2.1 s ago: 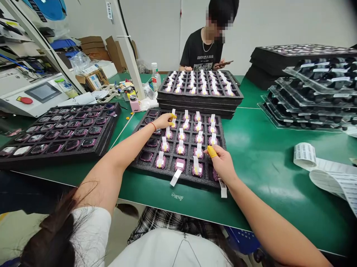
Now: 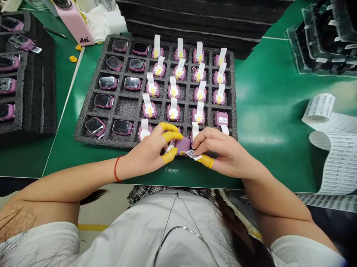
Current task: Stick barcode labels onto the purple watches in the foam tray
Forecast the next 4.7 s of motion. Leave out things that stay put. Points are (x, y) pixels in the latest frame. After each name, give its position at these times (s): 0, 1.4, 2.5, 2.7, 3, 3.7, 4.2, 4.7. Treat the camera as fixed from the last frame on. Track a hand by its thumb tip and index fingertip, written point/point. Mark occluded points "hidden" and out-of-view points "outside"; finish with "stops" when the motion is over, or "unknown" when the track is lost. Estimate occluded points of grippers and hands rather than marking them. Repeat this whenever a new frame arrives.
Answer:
small barcode label: (191, 154) (182, 159) (183, 157) (188, 157) (187, 161) (186, 160) (200, 144) (186, 147)
left hand: (174, 150)/(183, 141) (181, 152)/(184, 151) (182, 151)/(184, 151) (182, 151)/(185, 150) (184, 153)/(186, 152) (184, 153)/(185, 153) (184, 160)/(179, 156) (185, 154)/(188, 133)
right hand: (196, 153)/(196, 158) (188, 160)/(185, 156) (189, 155)/(187, 157) (192, 156)/(190, 158) (190, 158)/(186, 154) (189, 158)/(186, 160) (204, 143)/(209, 147) (189, 142)/(193, 147)

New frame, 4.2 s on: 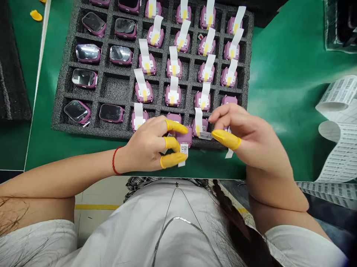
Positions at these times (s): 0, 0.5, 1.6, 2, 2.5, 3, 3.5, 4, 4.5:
purple watch: (184, 136) (184, 136) (184, 138) (184, 139) (184, 139) (185, 142) (138, 105) (107, 89) (110, 89)
small barcode label: (205, 136) (187, 137) (185, 140) (185, 140) (185, 140) (185, 141) (142, 105) (110, 91) (113, 89)
left hand: (185, 154)/(179, 149) (186, 145)/(191, 121) (187, 145)/(191, 123) (188, 146)/(191, 122) (187, 146)/(191, 123) (186, 149)/(192, 124) (145, 119)/(142, 86) (109, 103)/(105, 86) (113, 99)/(109, 90)
right hand: (211, 134)/(216, 139) (192, 132)/(196, 138) (191, 136)/(193, 141) (191, 136)/(193, 141) (188, 132)/(192, 130) (181, 127)/(191, 133) (198, 116)/(200, 126) (194, 121)/(197, 129) (194, 123)/(197, 131)

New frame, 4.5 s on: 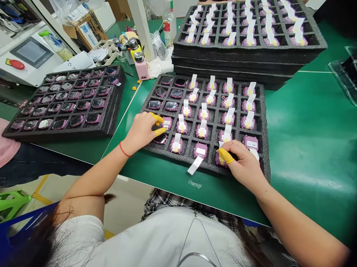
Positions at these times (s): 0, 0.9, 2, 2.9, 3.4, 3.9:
purple watch: (160, 138) (160, 138) (160, 138) (205, 159) (208, 160) hidden
left hand: (165, 129)/(163, 124) (163, 125)/(162, 126) (166, 126)/(169, 123) (206, 162)/(209, 155) (197, 163)/(202, 153) (189, 179)/(201, 188)
right hand: (219, 151)/(222, 159) (219, 152)/(220, 160) (218, 152)/(220, 159) (212, 162)/(212, 157) (204, 170)/(209, 154) unknown

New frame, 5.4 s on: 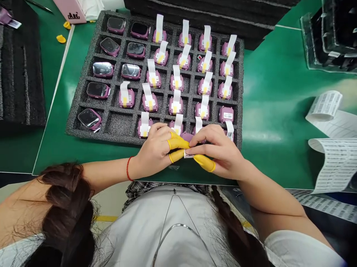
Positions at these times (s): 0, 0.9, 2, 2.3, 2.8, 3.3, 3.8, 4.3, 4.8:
small barcode label: (189, 154) (187, 158) (185, 156) (187, 154) (198, 139) (188, 145) stops
left hand: (187, 151)/(186, 148) (186, 149)/(186, 149) (185, 147)/(185, 149) (186, 147)/(185, 148) (185, 153)/(181, 148) (186, 151)/(189, 126) stops
right hand: (191, 160)/(186, 154) (188, 161)/(194, 163) (191, 148)/(188, 153) (192, 154)/(190, 162) (199, 135)/(205, 140) (192, 140)/(195, 145) (190, 142)/(192, 148) stops

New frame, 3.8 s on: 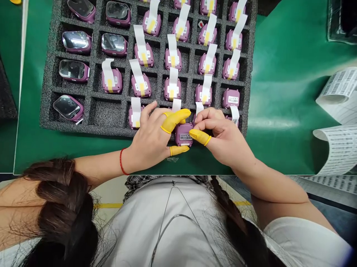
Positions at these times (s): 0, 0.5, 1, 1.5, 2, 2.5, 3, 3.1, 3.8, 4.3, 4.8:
purple watch: (184, 134) (184, 135) (184, 135) (185, 135) (184, 134) (185, 137) (107, 114) (104, 114) stops
purple watch: (68, 108) (68, 108) (68, 108) (68, 108) (68, 108) (68, 108) (68, 108) (68, 108) (66, 106) (63, 98) (180, 127)
left hand: (189, 144)/(188, 115) (191, 145)/(188, 115) (191, 145)/(189, 116) (189, 145)/(188, 116) (176, 146)/(189, 120) (189, 148)/(194, 126) (94, 106)/(97, 93) (65, 101)/(64, 85) (70, 116)/(75, 96) (65, 106)/(67, 97) (184, 132)/(182, 112)
right hand: (190, 132)/(193, 139) (190, 132)/(192, 139) (190, 132)/(193, 138) (193, 129)/(196, 133) (181, 127)/(188, 128) (190, 131)/(196, 133) (196, 122)/(197, 127) (196, 122)/(197, 127) (195, 122)/(196, 128) (196, 121)/(197, 128) (188, 140)/(189, 123)

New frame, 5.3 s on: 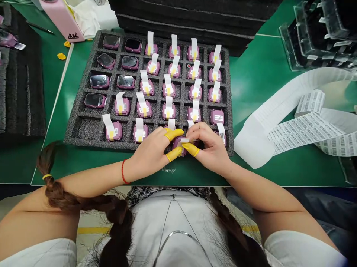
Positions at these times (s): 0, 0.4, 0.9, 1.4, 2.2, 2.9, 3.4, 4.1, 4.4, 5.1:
small barcode label: hidden (184, 150) (185, 146) (186, 143) (192, 137) (183, 149) (182, 149) (182, 150) (183, 150) hidden
left hand: (182, 149)/(184, 138) (179, 147)/(181, 145) (180, 146)/(182, 147) (180, 145)/(181, 145) (181, 153)/(183, 132) (183, 155)/(184, 134) (183, 154)/(185, 133) (183, 157)/(187, 134) (177, 159)/(183, 135) (186, 155)/(185, 138)
right hand: (184, 144)/(186, 145) (187, 150)/(183, 154) (189, 147)/(181, 150) (191, 147)/(191, 152) (195, 134)/(199, 140) (187, 146)/(190, 151) (187, 146)/(190, 151) (178, 147)/(186, 142) (180, 139)/(185, 142) (191, 136)/(193, 143)

